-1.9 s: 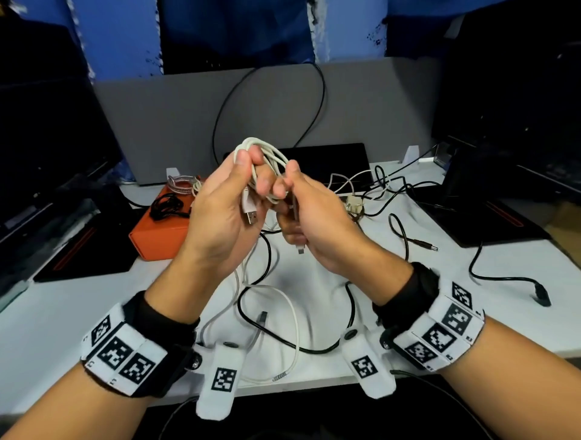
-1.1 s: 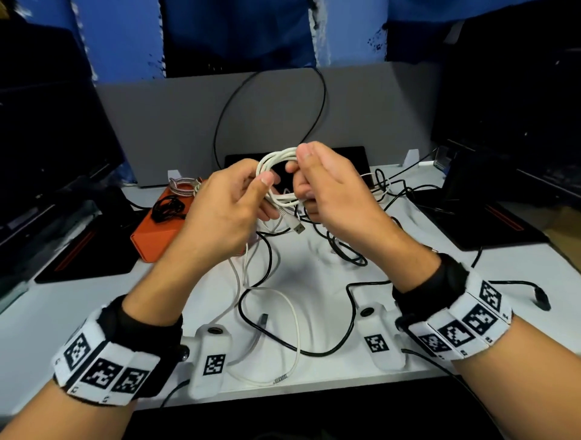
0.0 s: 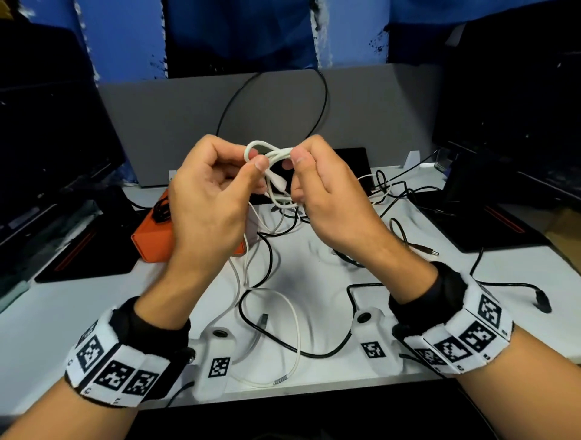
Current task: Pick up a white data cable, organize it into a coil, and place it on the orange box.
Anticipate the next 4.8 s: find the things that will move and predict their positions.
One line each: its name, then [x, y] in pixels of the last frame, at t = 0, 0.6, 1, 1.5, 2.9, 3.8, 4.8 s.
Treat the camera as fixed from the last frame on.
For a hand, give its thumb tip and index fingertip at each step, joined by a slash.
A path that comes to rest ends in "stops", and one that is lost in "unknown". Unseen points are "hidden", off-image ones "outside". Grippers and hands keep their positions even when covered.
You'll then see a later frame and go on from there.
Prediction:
white USB cable: [273, 171] [279, 176] [270, 188] [279, 198] [281, 179] [255, 196] [253, 183]
left hand: [259, 156]/[250, 158] [279, 178]/[263, 183] [281, 198]/[292, 183] [277, 175]/[270, 199] [268, 165]/[262, 189] [229, 134]/[262, 179] [228, 144]/[257, 160]
right hand: [296, 151]/[289, 172] [304, 150]/[298, 174] [291, 158]/[289, 184] [292, 160]/[282, 186] [283, 194]/[273, 198] [269, 209]/[266, 236] [274, 192]/[268, 211]

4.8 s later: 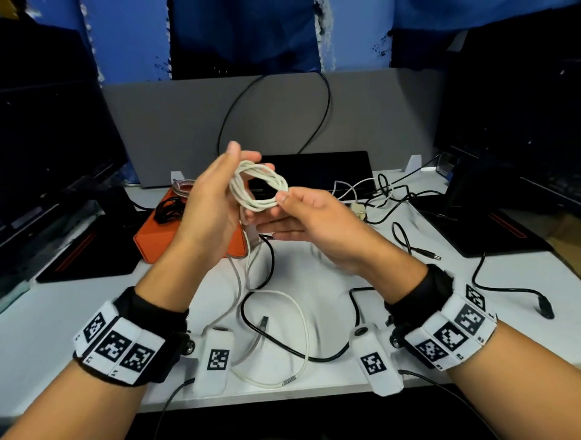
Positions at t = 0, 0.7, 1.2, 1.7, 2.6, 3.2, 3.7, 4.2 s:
white USB cable: [258, 186] [279, 180] [263, 182] [214, 203] [219, 193] stops
white network cable with clear plugs: [299, 307] [299, 307] [299, 307] [299, 307] [303, 299] [348, 234] [363, 174] [311, 178]
thick black cable: [313, 359] [313, 359] [313, 359] [313, 359] [331, 364] [352, 265] [351, 264] [349, 289]
grey network cable: [231, 308] [231, 308] [231, 308] [231, 308] [228, 334] [299, 277] [299, 275] [275, 300]
left hand: [233, 147]/[261, 163] [274, 186]/[257, 214] [253, 190]/[242, 206] [209, 216]/[199, 226] [267, 325]/[262, 298] [314, 251]/[302, 227] [315, 248]/[304, 225] [329, 175]/[322, 171]
right hand: [279, 195]/[272, 214] [300, 179]/[291, 194] [291, 186]/[284, 210] [288, 255]/[306, 265] [375, 310]/[339, 268] [369, 191]/[349, 196] [357, 104]/[355, 114] [295, 161]/[292, 163]

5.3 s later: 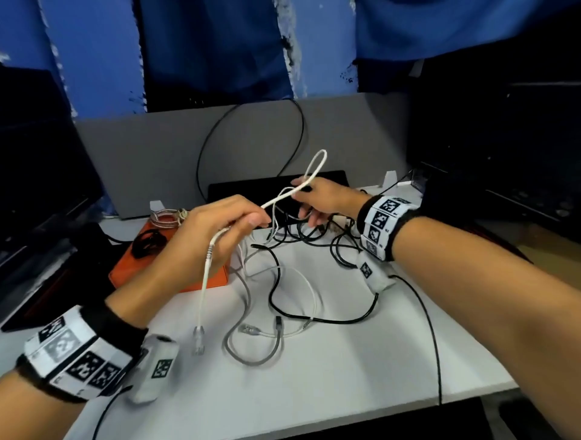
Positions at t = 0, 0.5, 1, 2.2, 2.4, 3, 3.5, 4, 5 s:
white network cable with clear plugs: [281, 197] [294, 135] [290, 92] [238, 270] [248, 255] [257, 230] [246, 213] [250, 220] [205, 198]
left hand: [257, 214]/[267, 220] [250, 234]/[257, 230] [245, 210]/[257, 212] [201, 185]/[232, 178] [249, 212]/[271, 239] [254, 212]/[254, 247] [220, 185]/[268, 182] [258, 221]/[265, 227] [174, 169]/[196, 156]

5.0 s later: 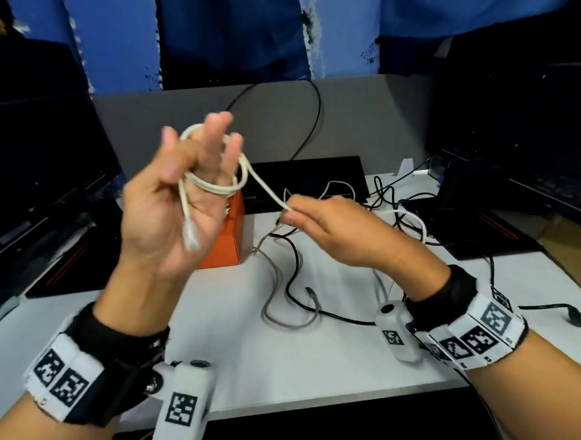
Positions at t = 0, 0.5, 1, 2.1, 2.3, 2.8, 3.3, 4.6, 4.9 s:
white network cable with clear plugs: [222, 172] [278, 227] [287, 235] [266, 219] [280, 224] [289, 218] [236, 189] [231, 184] [260, 229]
left hand: [192, 141]/[215, 129] [279, 219]/[280, 253] [285, 205]/[289, 229] [272, 192]/[293, 246] [273, 199]/[281, 224] [265, 188]/[270, 209] [256, 189]/[266, 183] [248, 180]/[251, 162] [276, 205]/[261, 251]
right hand: [285, 215]/[293, 226] [276, 227]/[301, 228] [287, 184]/[297, 219] [283, 196]/[280, 191] [278, 190]/[280, 214] [288, 177]/[293, 209] [268, 252]/[278, 271] [262, 258]/[283, 271] [278, 217]/[292, 220]

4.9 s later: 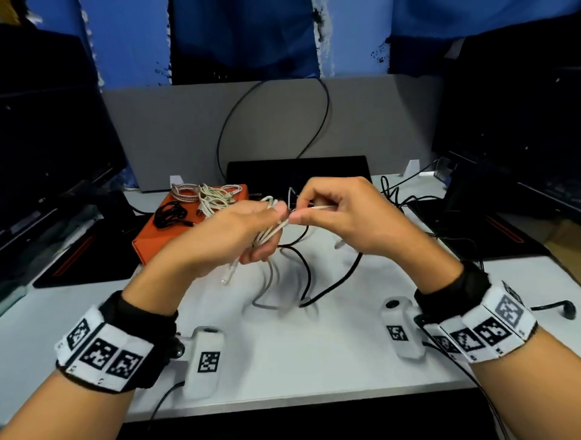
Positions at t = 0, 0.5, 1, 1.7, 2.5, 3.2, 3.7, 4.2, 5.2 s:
white network cable with clear plugs: [271, 225] [264, 195] [273, 194] [282, 194] [298, 191] [288, 198] [300, 195] [298, 195] [294, 202]
left hand: [287, 201]/[271, 247] [250, 168]/[254, 187] [252, 165]/[268, 181] [262, 176]/[274, 197] [277, 185]/[286, 195] [275, 181]/[269, 202] [262, 196]/[268, 194] [269, 187]/[274, 179] [281, 176]/[295, 207]
right hand: [289, 214]/[303, 217] [310, 199]/[296, 197] [279, 225]/[273, 247] [298, 180]/[286, 218] [321, 162]/[302, 189] [305, 171]/[300, 203] [309, 171]/[319, 201] [313, 170]/[317, 202] [311, 167]/[312, 199]

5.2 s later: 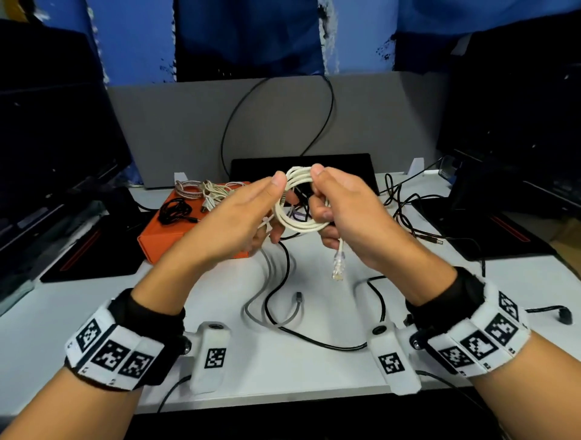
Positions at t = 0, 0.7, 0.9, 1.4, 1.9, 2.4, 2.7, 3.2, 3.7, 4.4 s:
white network cable with clear plugs: [299, 199] [287, 189] [296, 190] [295, 189] [273, 175] [284, 184] [289, 195] [280, 203] [193, 176] [170, 272]
left hand: [286, 172]/[300, 203] [272, 172]/[266, 198] [281, 174]/[274, 202] [278, 176]/[274, 193] [252, 158]/[260, 187] [271, 181]/[281, 197] [281, 198]/[280, 202] [268, 194]/[273, 204] [174, 171]/[180, 166] [163, 262]/[175, 258]
right hand: [316, 164]/[317, 196] [321, 198]/[322, 211] [322, 170]/[315, 179] [318, 159]/[271, 195] [306, 198]/[296, 212] [309, 184]/[293, 205] [310, 191]/[293, 210] [301, 195]/[279, 222] [297, 209]/[286, 221] [290, 233]/[285, 247]

